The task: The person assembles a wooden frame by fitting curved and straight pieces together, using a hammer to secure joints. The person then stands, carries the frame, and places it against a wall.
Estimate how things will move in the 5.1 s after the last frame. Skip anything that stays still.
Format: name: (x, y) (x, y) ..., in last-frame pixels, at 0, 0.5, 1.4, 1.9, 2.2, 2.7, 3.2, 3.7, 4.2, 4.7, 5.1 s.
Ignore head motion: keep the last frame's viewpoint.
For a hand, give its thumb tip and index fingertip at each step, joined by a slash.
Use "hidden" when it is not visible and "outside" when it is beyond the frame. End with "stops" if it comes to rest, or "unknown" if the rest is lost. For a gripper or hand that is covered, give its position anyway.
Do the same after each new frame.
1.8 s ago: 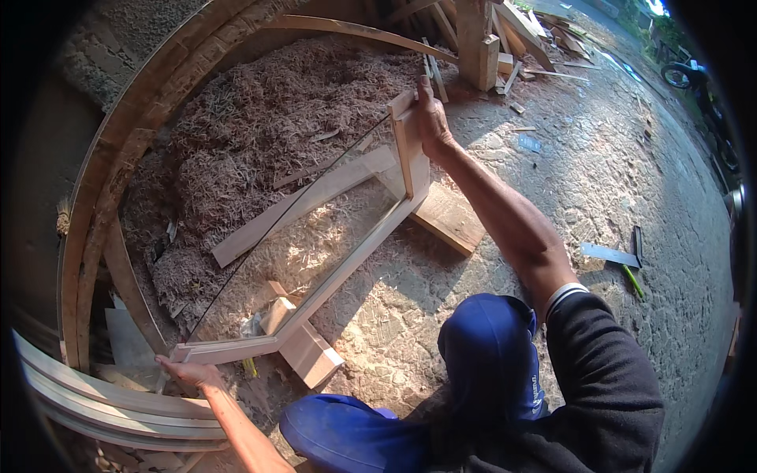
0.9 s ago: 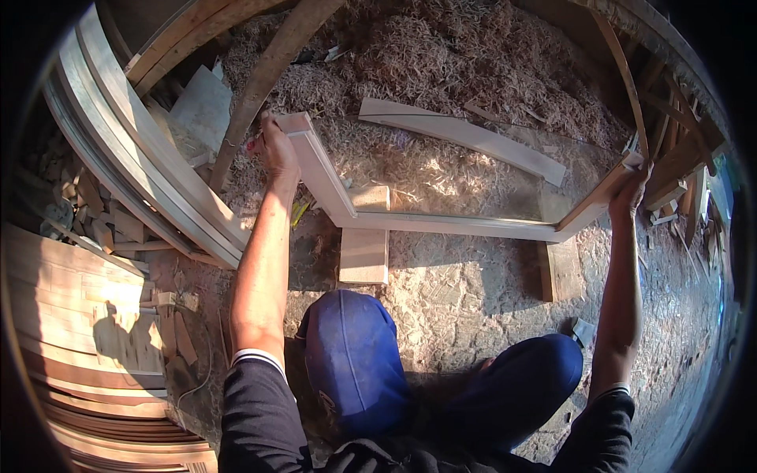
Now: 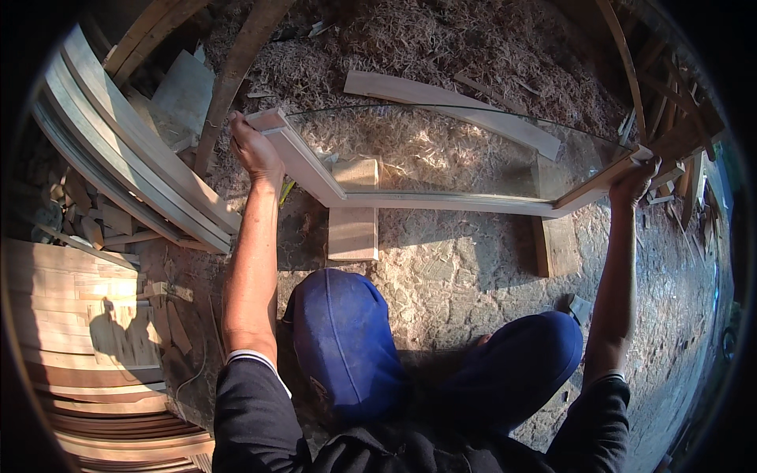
wooden frame with glass pane: (447, 202) (449, 203) (485, 207) (501, 209) (496, 208) (489, 206) (509, 214) (509, 214) (509, 215) (515, 219) (521, 220)
left hand: (230, 115)/(253, 115) (236, 104)/(260, 102) (234, 91)/(247, 88) (228, 102)/(239, 102) (231, 100)/(244, 98) (475, 80)/(452, 50) (501, 104)/(462, 105) (503, 98)/(462, 99) (502, 102)/(462, 102) (503, 113)/(461, 112) (498, 125)/(456, 126)
right hand: (656, 159)/(642, 149) (657, 160)/(641, 150) (643, 131)/(616, 131) (655, 153)/(620, 147) (650, 149)/(621, 145) (633, 135)/(628, 131) (641, 134)/(613, 128) (643, 132)/(613, 119) (643, 133)/(613, 123) (643, 141)/(621, 134) (646, 149)/(619, 146)

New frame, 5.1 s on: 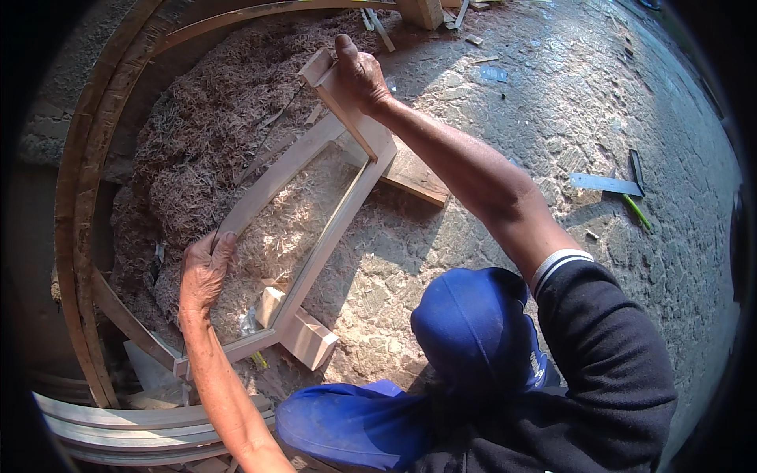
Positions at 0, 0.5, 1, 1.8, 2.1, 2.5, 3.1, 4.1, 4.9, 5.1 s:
wooden frame with glass pane: (330, 240) (327, 238) (326, 238) (312, 251) (312, 255) (309, 248) (308, 234) (297, 220) (332, 233) (333, 233)
curved wooden rail: (267, 186) (267, 186) (267, 186) (267, 186) (267, 186) (267, 186) (273, 185) (261, 190) (171, 153) (176, 157)
left hand: (231, 235)/(231, 256) (226, 235)/(227, 258) (222, 219)/(222, 243) (224, 216)/(204, 201) (227, 211)/(211, 199) (193, 203)/(195, 213) (236, 220)/(232, 207) (240, 214)/(235, 199) (129, 231)/(132, 236) (128, 238)/(133, 246)
right hand: (336, 39)/(334, 66) (331, 38)/(331, 65) (317, 40)/(317, 62) (323, 41)/(320, 71) (332, 34)/(323, 62) (359, 39)/(342, 56) (410, 55)/(377, 78) (397, 59)/(365, 89) (329, 46)/(322, 76) (317, 47)/(311, 71)

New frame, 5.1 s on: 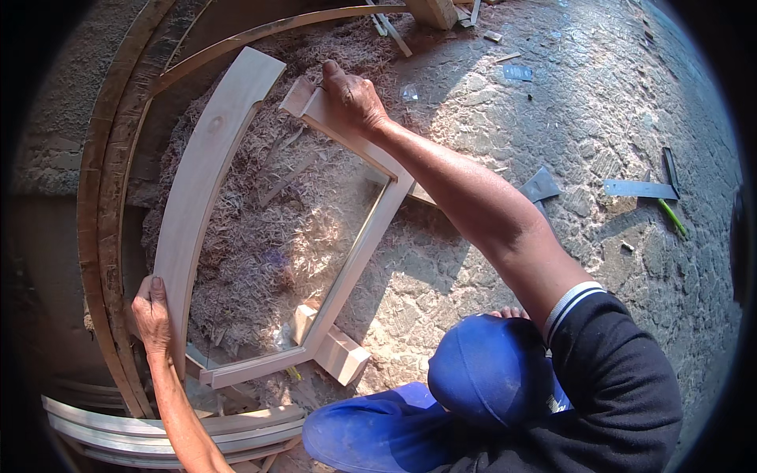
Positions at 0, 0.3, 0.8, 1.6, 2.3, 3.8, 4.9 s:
curved wooden rail: (193, 195) (197, 200) (191, 196) (215, 191) (209, 200) (212, 238) (216, 196)
left hand: (155, 275)/(162, 279) (163, 283)/(171, 287) (160, 298)/(167, 300) (176, 292)/(175, 288) (176, 283)/(171, 282) (196, 278)/(196, 277) (179, 282)/(184, 288)
right hand: (322, 68)/(322, 91) (316, 67)/(315, 90) (309, 67)/(310, 90) (309, 66)/(308, 89) (320, 65)/(320, 86) (351, 63)/(347, 65) (312, 70)/(304, 78)

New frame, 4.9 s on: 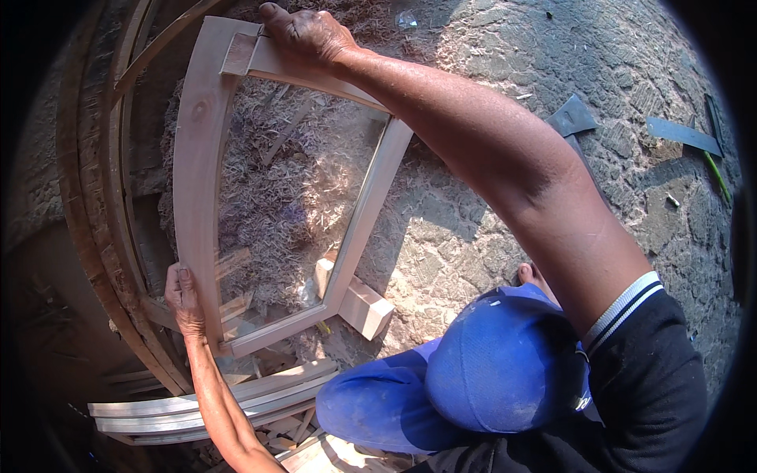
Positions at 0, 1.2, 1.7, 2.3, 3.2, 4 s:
curved wooden rail: (195, 177) (191, 182) (194, 185) (198, 180) (181, 169) (191, 168)
left hand: (182, 267)/(191, 269) (178, 252)/(185, 271) (180, 252)/(189, 266) (182, 254)/(191, 266) (161, 266)/(165, 269) (170, 262)/(179, 271)
right hand: (262, 20)/(264, 29) (269, 35)/(266, 14) (282, 31)/(281, 17) (283, 25)/(285, 18) (267, 21)/(283, 39) (269, 13)/(286, 41)

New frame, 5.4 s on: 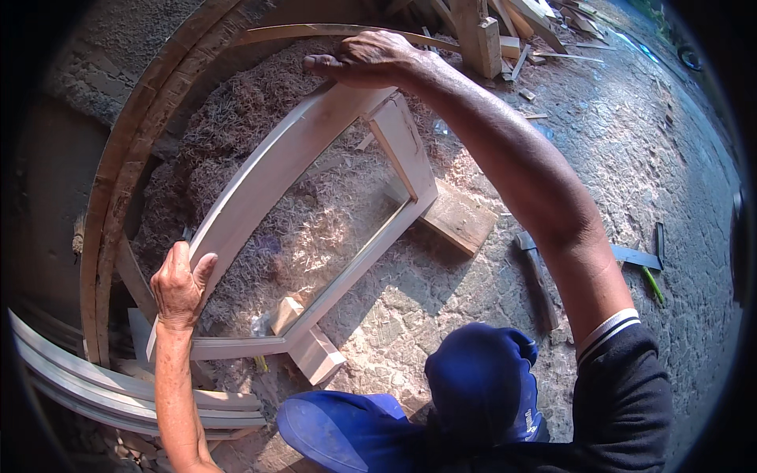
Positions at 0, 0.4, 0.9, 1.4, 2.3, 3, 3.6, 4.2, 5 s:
wooden frame with glass pane: (358, 266) (309, 298) (306, 312) (293, 320) (302, 311) (299, 316) (300, 312) (317, 300) (352, 269)
curved wooden rail: (260, 177) (228, 228) (211, 234) (197, 246) (194, 233) (211, 234) (214, 235) (238, 222) (255, 206)
left hand: (214, 254)/(189, 252) (142, 333)/(147, 325) (156, 327)/(163, 314) (152, 326)/(164, 309) (152, 295)/(162, 288) (157, 326)/(168, 307) (159, 329)/(167, 311) (165, 326)/(173, 311) (160, 348)/(170, 329)
right hand: (302, 70)/(353, 74) (337, 45)/(372, 43) (267, 105)/(287, 84) (206, 223)/(201, 193) (196, 210)/(195, 192) (157, 212)/(166, 185) (120, 299)/(123, 266) (154, 301)/(151, 277) (221, 113)/(256, 88)

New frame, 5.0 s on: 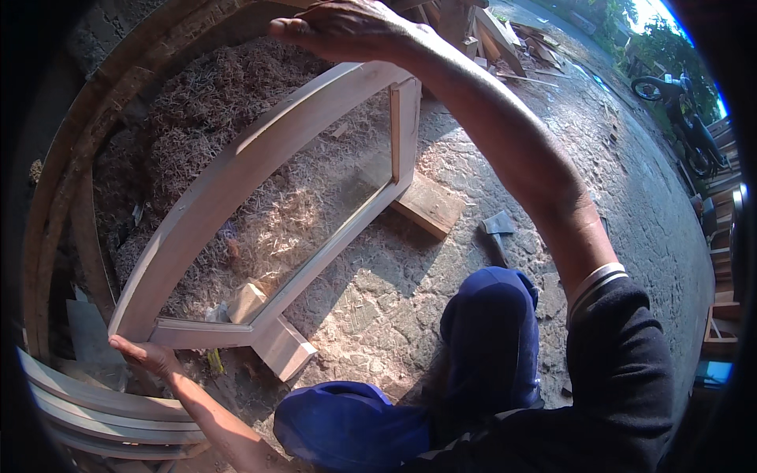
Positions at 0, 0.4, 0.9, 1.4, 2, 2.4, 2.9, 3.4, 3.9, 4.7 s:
wooden frame with glass pane: (329, 252) (331, 248) (333, 249) (329, 251) (330, 241) (334, 243) (320, 259) (310, 267) (295, 283) (292, 286)
curved wooden rail: (231, 177) (244, 158) (246, 160) (229, 163) (235, 177) (245, 143) (246, 168) (226, 161) (214, 198) (201, 195)
hatchet-style hammer: (496, 241) (496, 241) (496, 241) (496, 241) (496, 241) (496, 241) (503, 242) (456, 175) (109, 283) (155, 233)
left hand: (109, 340)/(119, 319) (104, 337)/(113, 314) (103, 337)/(112, 314) (101, 336)/(111, 314) (275, 314)/(262, 308) (129, 294)/(108, 289) (94, 311)/(114, 317) (95, 305)/(101, 288) (101, 300)/(105, 285) (104, 297)/(107, 284)
right hand: (270, 44)/(294, 39) (310, 35)/(321, 30) (311, 41)/(316, 36) (297, 114)/(278, 83) (250, 180)/(232, 145) (340, 143)/(326, 105) (498, 259)/(506, 247) (455, 192)/(451, 162) (132, 258)/(128, 227) (119, 267)/(136, 250)

